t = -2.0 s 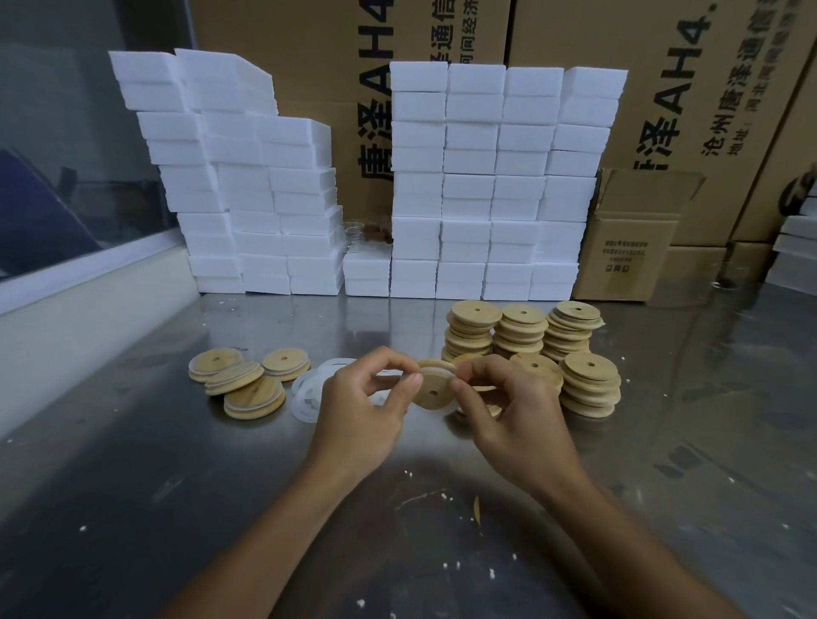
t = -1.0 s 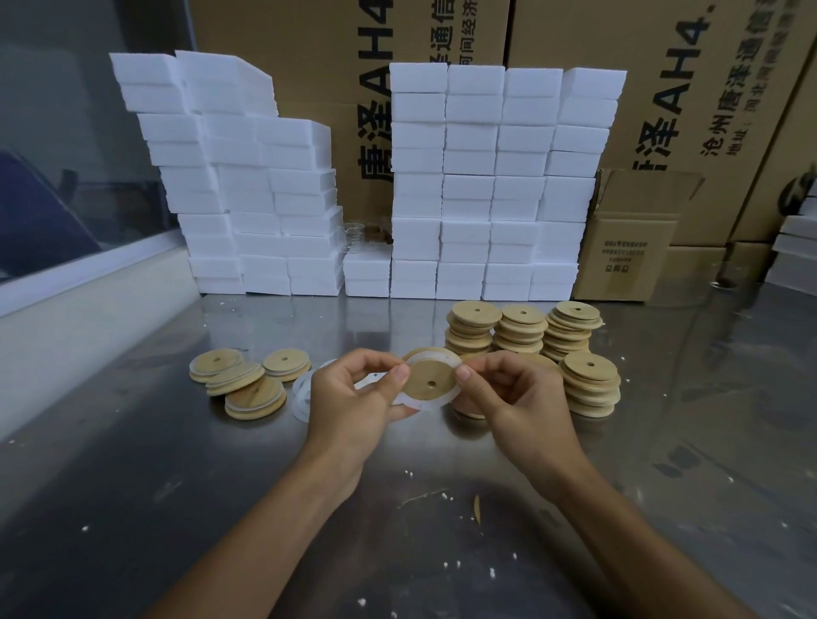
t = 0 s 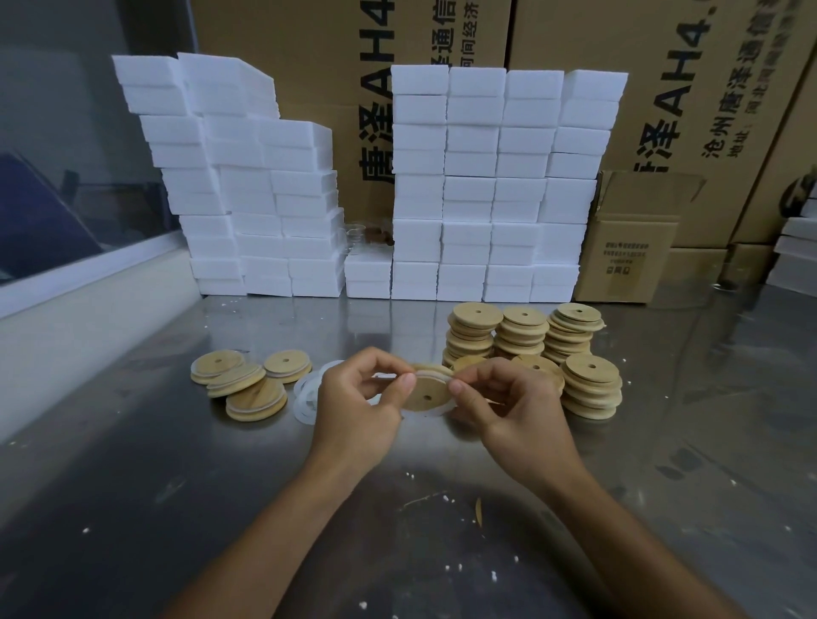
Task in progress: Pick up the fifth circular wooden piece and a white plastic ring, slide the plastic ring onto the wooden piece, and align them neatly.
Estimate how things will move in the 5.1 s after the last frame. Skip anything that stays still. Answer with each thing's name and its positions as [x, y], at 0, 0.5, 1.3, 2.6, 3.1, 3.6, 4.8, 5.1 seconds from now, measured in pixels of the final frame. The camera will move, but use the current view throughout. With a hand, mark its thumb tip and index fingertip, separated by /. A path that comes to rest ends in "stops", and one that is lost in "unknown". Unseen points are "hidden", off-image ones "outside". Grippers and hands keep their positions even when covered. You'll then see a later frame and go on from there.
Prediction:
left hand: [406, 376]/[409, 377] [419, 381]/[423, 381] [414, 377]/[416, 379] [411, 373]/[413, 375] [425, 383]/[429, 384] [416, 377]/[418, 379] [414, 381]/[413, 383] [410, 379]/[409, 381]

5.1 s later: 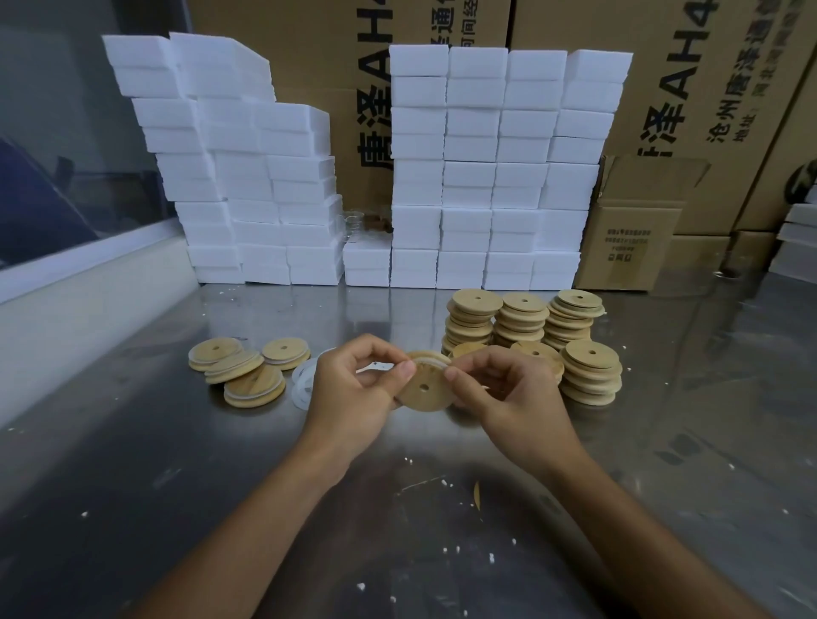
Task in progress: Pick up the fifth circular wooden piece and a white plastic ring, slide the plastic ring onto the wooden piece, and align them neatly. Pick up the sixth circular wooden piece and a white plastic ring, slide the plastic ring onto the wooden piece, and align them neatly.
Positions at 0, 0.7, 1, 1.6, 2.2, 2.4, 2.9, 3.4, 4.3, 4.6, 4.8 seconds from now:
round wooden lid with hole: [426, 382] [438, 380] [431, 377] [411, 361] [263, 345] [268, 365] [257, 372] stops
translucent white plastic ring: [426, 383] [438, 381] [431, 378] [411, 362] [263, 346] [268, 365] [257, 372] stops
round wooden lid with hole: [467, 348] [467, 348] [467, 348] [467, 348] [467, 348] [467, 348] [467, 348] [475, 356] [456, 364] [459, 361] [464, 356]
wooden lid with white ring fitted: [234, 366] [234, 366] [234, 366] [234, 366] [197, 360] [203, 359] [203, 359] [203, 369] stops
left hand: [409, 365]/[407, 367] [413, 367]/[414, 371] [402, 368]/[404, 373] [373, 354]/[377, 366] [237, 356]/[231, 350] [239, 362]/[242, 358] [221, 366]/[228, 369] [370, 382]/[371, 374] [386, 385]/[383, 390] [384, 387]/[383, 401] [384, 401]/[381, 416]
right hand: [447, 372]/[447, 376] [455, 372]/[452, 365] [443, 371]/[452, 363] [463, 353]/[468, 364] [476, 344]/[481, 357] [493, 346]/[498, 351] [492, 372]/[505, 350] [473, 376]/[481, 341] [465, 375]/[461, 342] [464, 365]/[462, 354] [471, 363]/[464, 352]

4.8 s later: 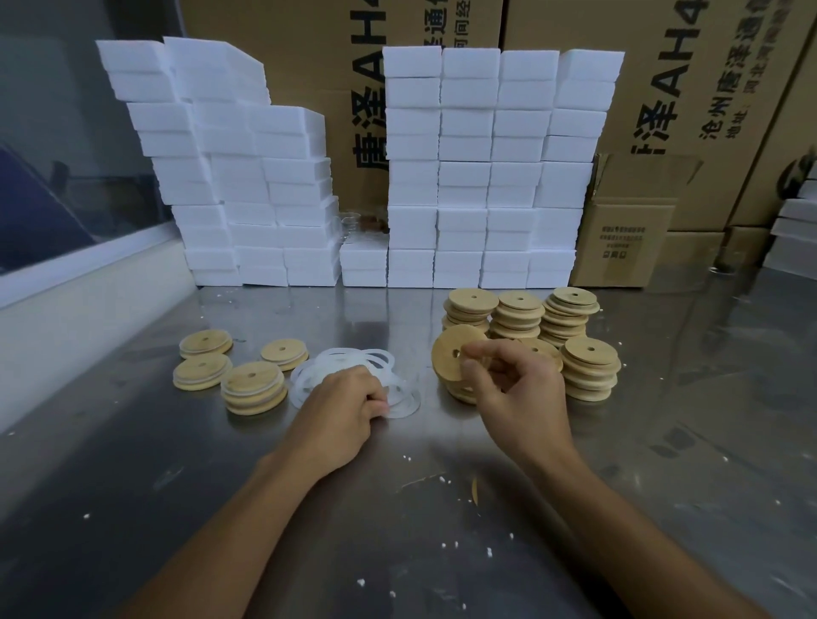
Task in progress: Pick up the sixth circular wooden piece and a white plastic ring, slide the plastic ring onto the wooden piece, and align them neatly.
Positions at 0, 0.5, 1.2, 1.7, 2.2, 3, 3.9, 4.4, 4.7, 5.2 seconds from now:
round wooden lid with hole: [460, 354] [442, 370] [434, 398] [435, 395] [428, 385] [432, 375] [425, 362] [424, 363] [425, 362] [428, 377]
translucent white plastic ring: [397, 401] [426, 378] [433, 386] [434, 389] [427, 388] [431, 380] [423, 368] [421, 367] [424, 367] [424, 383]
left hand: [382, 400]/[379, 415] [408, 355]/[413, 366] [396, 358]/[405, 370] [420, 371]/[412, 374] [404, 370]/[403, 373] [409, 373]/[409, 370] [395, 354]/[396, 357] [392, 357]/[394, 360] [396, 356]/[397, 358] [418, 362]/[422, 366]
right hand: [468, 361]/[460, 351] [443, 363]/[441, 376] [445, 367]/[441, 358] [450, 366]/[447, 355] [447, 370]/[445, 364] [450, 366]/[448, 364] [453, 366]/[453, 366] [456, 361]/[455, 365] [459, 359]/[458, 364] [448, 374]/[448, 373]

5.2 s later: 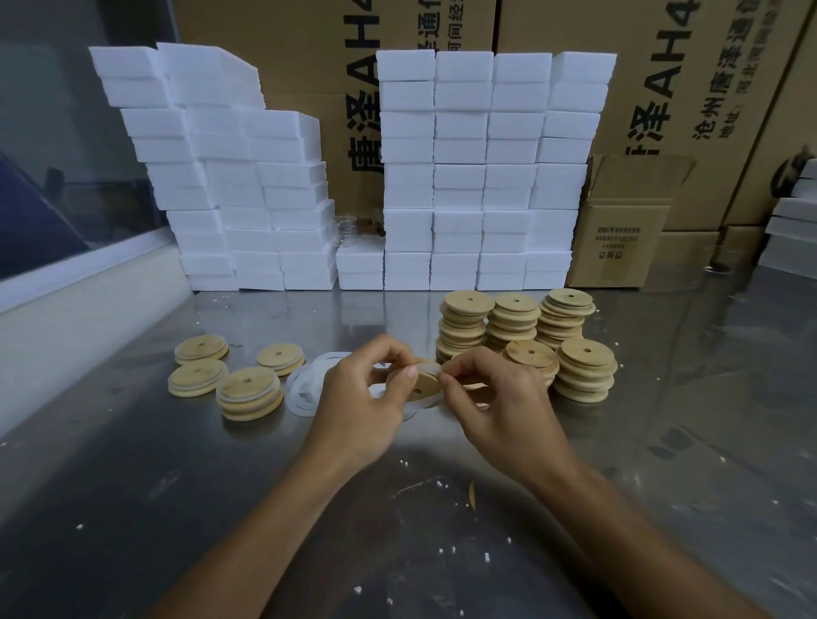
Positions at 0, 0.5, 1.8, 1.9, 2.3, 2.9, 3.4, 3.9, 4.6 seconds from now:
left hand: [414, 365]/[417, 370] [402, 372]/[405, 374] [395, 367]/[396, 369] [396, 370]/[397, 372] [414, 374]/[419, 376] [404, 371]/[407, 372] [414, 372]/[421, 372] [404, 370]/[407, 369] [413, 370]/[420, 369]

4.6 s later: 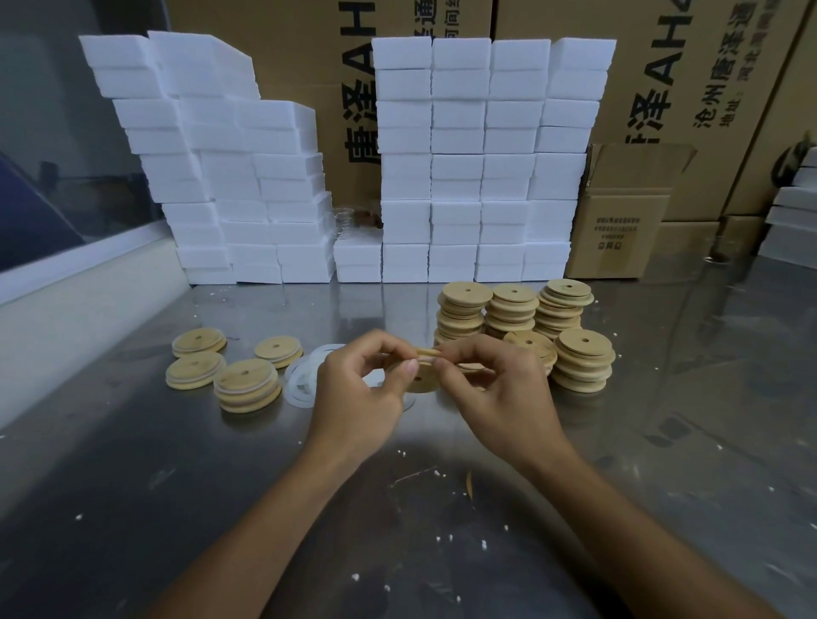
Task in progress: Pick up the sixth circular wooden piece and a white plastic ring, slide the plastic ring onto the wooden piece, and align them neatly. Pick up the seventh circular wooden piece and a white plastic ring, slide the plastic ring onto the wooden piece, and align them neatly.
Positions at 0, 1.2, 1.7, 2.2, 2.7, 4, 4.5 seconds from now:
round wooden lid with hole: [424, 371] [418, 368] [422, 379] [441, 374] [394, 339] [238, 360] [238, 360]
translucent white plastic ring: [424, 374] [418, 368] [422, 379] [441, 374] [394, 341] [238, 362] [238, 362]
round wooden lid with hole: [530, 345] [530, 345] [530, 345] [530, 345] [530, 345] [488, 334] [452, 356]
translucent white plastic ring: hidden hidden hidden hidden hidden [399, 398] [418, 378]
left hand: [411, 361]/[417, 359] [398, 354]/[398, 356] [407, 359]/[409, 361] [408, 367]/[410, 372] [359, 341]/[365, 349] [398, 391]/[396, 393] [384, 352]/[392, 368]
right hand: [438, 360]/[434, 361] [437, 361]/[449, 368] [434, 361]/[441, 362] [443, 367]/[435, 349] [438, 363]/[438, 339] [477, 346]/[474, 313] [453, 342]/[446, 353]

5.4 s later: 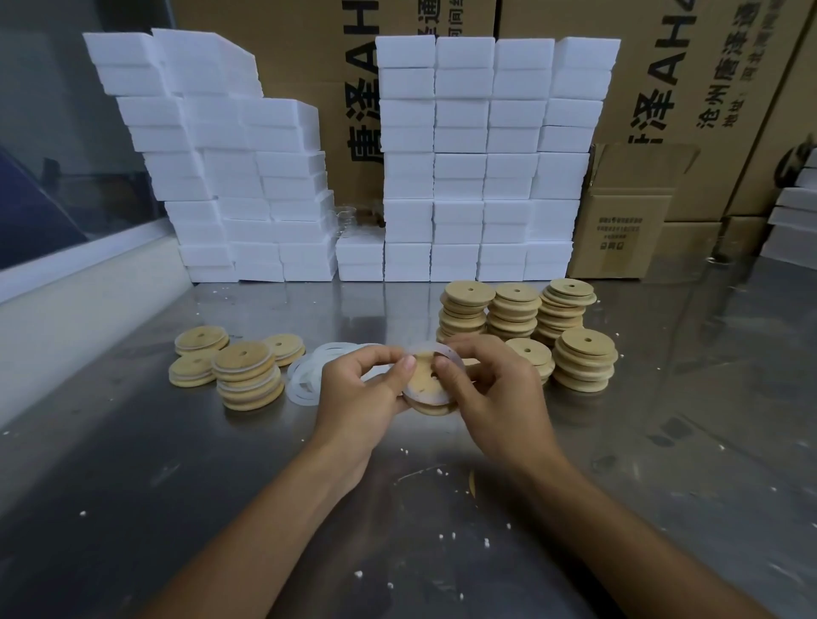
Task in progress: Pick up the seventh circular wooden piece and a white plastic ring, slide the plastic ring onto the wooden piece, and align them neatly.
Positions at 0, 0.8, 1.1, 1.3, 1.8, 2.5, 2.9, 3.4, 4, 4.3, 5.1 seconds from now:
round wooden lid with hole: [430, 383] [429, 371] [423, 375] [422, 375] [423, 379] [418, 392] [418, 372] [418, 359] stops
translucent white plastic ring: [430, 374] [429, 374] [423, 376] [422, 376] [423, 380] [418, 400] [418, 377] [417, 364] stops
left hand: [408, 358]/[410, 356] [405, 354]/[408, 355] [399, 354]/[403, 356] [399, 351]/[404, 355] [401, 356]/[402, 361] [407, 379]/[412, 378] [404, 362]/[406, 361] [396, 349]/[396, 348] [405, 350]/[404, 346] [398, 346]/[395, 344] [397, 351]/[394, 352]
right hand: [439, 358]/[437, 353] [450, 354]/[444, 351] [445, 361]/[439, 361] [445, 359]/[440, 362] [445, 363]/[442, 367] [433, 385]/[424, 381] [435, 365]/[439, 367] [441, 356]/[444, 356] [436, 361]/[452, 370] [445, 359]/[442, 343] [440, 361]/[438, 357]

